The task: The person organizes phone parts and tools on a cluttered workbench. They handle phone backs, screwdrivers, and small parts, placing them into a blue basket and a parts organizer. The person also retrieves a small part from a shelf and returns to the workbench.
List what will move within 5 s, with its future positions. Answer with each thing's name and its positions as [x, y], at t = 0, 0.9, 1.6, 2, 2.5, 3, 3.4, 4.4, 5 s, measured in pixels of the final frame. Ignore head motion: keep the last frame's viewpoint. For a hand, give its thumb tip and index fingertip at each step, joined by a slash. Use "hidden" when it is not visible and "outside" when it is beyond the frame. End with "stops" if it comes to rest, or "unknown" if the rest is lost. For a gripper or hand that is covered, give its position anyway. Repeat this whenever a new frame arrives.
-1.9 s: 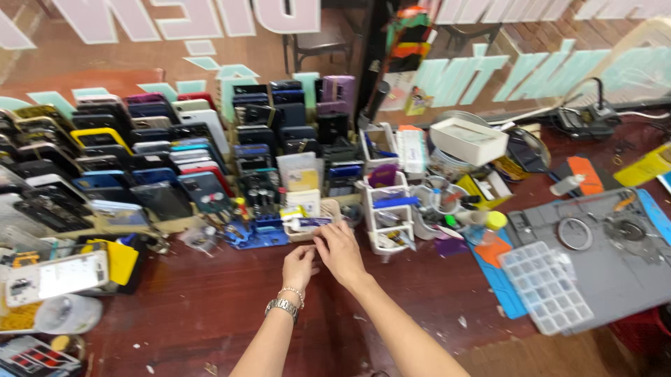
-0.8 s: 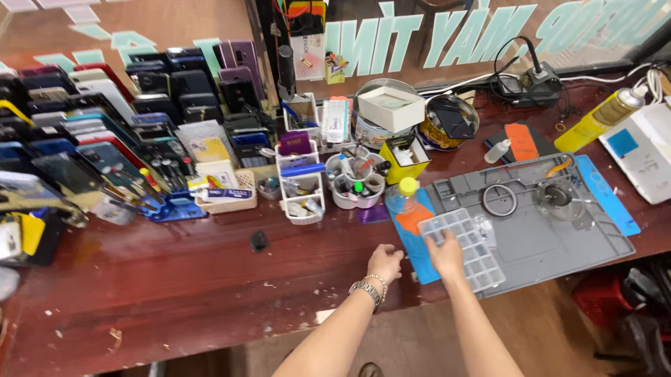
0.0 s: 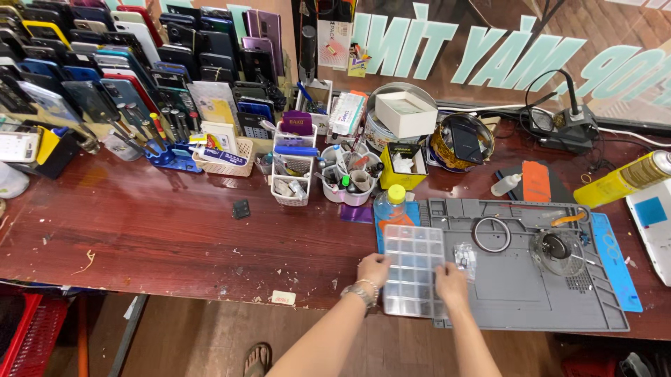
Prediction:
clear plastic compartment organizer box: [414, 270] [329, 253] [213, 275] outside outside outside outside hidden hidden
left hand: [390, 259]/[385, 258] [311, 243]/[309, 245] [188, 271]/[203, 266] outside/[49, 376] outside outside outside unknown
right hand: [438, 264]/[444, 262] [357, 247]/[359, 245] [250, 252]/[243, 241] [103, 335]/[96, 321] outside outside outside unknown

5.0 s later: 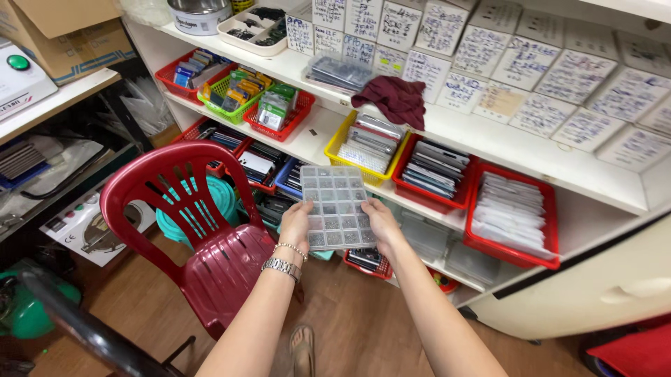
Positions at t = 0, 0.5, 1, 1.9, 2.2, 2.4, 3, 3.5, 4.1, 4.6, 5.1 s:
clear plastic compartment organizer box: [338, 206] [287, 156] [301, 91] [301, 72] [301, 72] [301, 72] [301, 72] hidden hidden hidden hidden
left hand: [310, 203]/[316, 202] [259, 153]/[266, 155] [301, 108]/[294, 108] [315, 131]/[319, 135] [369, 151]/[369, 156] [438, 186]/[437, 189] [591, 343]/[583, 344] outside outside outside unknown
right hand: [363, 203]/[359, 199] [314, 152]/[314, 144] [338, 100]/[350, 88] [336, 119]/[342, 106] [384, 150]/[392, 139] [446, 195]/[456, 188] [600, 361]/[621, 360] outside outside unknown

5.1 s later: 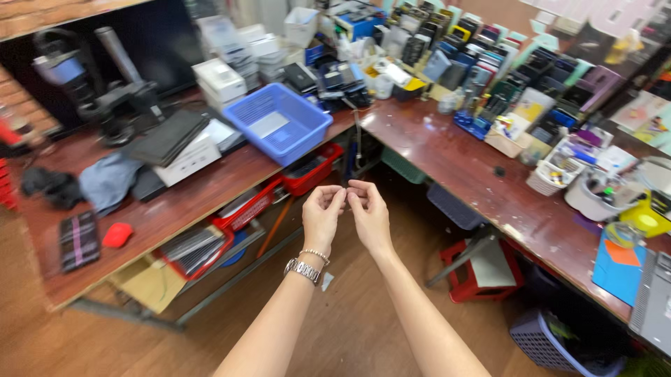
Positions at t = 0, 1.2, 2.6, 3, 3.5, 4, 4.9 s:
blue plastic basket: [278, 121] [278, 121] [268, 124] [299, 98] [386, 110] [413, 115] [415, 94]
white label card: [268, 124] [268, 124] [257, 112] [287, 89] [379, 103] [415, 115] [415, 108]
left hand: [344, 191]/[341, 190] [397, 98]/[397, 100] [246, 136]/[221, 144] [278, 115]/[252, 118] [363, 113]/[346, 109] [397, 113]/[387, 110] [412, 85]/[405, 78]
right hand: [351, 194]/[351, 184] [404, 97]/[403, 93] [290, 111]/[295, 106] [324, 94]/[328, 89] [406, 117]/[418, 116] [434, 132]/[452, 137] [429, 86]/[436, 86]

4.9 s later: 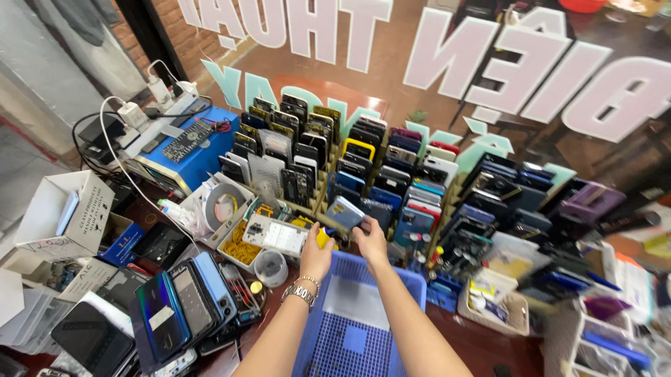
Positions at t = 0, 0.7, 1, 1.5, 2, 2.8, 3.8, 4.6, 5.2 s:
glossy teal phone back with white sticker: [160, 314] [160, 314] [160, 314] [172, 290] [180, 292] [200, 268] [354, 279] [316, 279] [361, 304]
white label card: [356, 301] [356, 301] [356, 301] [356, 301] [356, 301] [356, 301] hidden [354, 288] [364, 276]
left hand: [331, 240]/[316, 224] [319, 240]/[316, 234] [306, 244]/[306, 240] [176, 287]/[162, 284] [171, 300]/[175, 300] [179, 263]/[190, 257] [337, 278]/[341, 272] [299, 278]/[304, 272] [346, 307]/[346, 302]
right hand: [356, 227]/[365, 216] [343, 215]/[353, 223] [329, 227]/[337, 242] [204, 286]/[200, 289] [183, 300]/[190, 292] [213, 275]/[213, 264] [373, 279]/[367, 276] [368, 308]/[367, 289] [384, 280]/[385, 273]

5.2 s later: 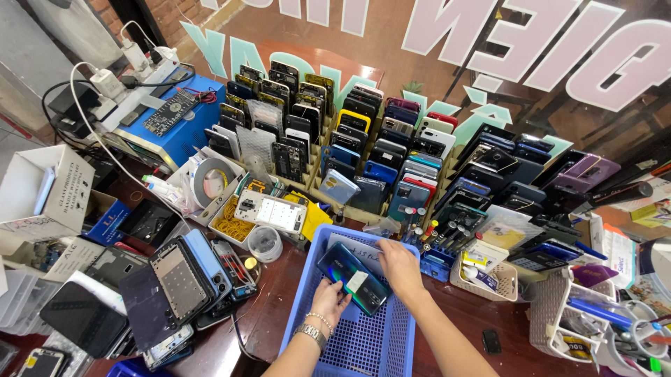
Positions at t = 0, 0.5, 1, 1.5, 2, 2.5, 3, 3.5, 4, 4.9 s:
glossy teal phone back with white sticker: [354, 279] [346, 259] [351, 249] [368, 245] stops
white label card: [360, 252] [350, 242] [353, 238] [353, 238] [353, 238] [353, 238] [353, 238] [353, 238] [353, 238] hidden
black phone frame with metal plate: [179, 280] [179, 280] [179, 280] [179, 280] [179, 280] [180, 266] [175, 268] [192, 272] [174, 280] [362, 254]
left hand: [340, 282]/[340, 277] [343, 272]/[339, 266] [342, 264]/[330, 251] [341, 246]/[344, 237] [215, 252]/[209, 245] [214, 266]/[169, 262] [197, 263]/[164, 261] [171, 274]/[170, 258] [172, 283]/[185, 267] [332, 253]/[334, 247]
right hand: [379, 256]/[380, 248] [365, 264]/[364, 254] [376, 257]/[370, 246] [342, 244]/[344, 241] [259, 244]/[255, 243] [231, 260]/[224, 257] [208, 264]/[206, 255] [215, 271]/[218, 254] [203, 244]/[200, 223] [397, 252]/[394, 245]

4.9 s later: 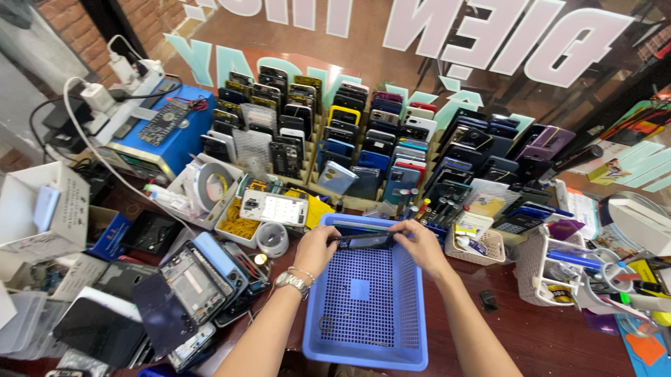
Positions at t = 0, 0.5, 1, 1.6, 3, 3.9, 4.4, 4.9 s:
black phone screen with metal backing: [195, 284] [195, 284] [195, 284] [195, 284] [203, 273] [336, 246] [355, 235] [356, 240]
left hand: [335, 244]/[335, 238] [338, 230]/[340, 230] [337, 228]/[338, 224] [261, 249]/[257, 245] [179, 274]/[201, 265] [327, 249]/[331, 240] [342, 259]/[335, 233] [343, 261]/[335, 234]
right hand: [394, 236]/[391, 230] [395, 240]/[392, 235] [388, 238]/[388, 229] [284, 250]/[283, 242] [219, 232]/[214, 229] [350, 238]/[346, 229] [372, 243]/[372, 238] [373, 243]/[370, 233]

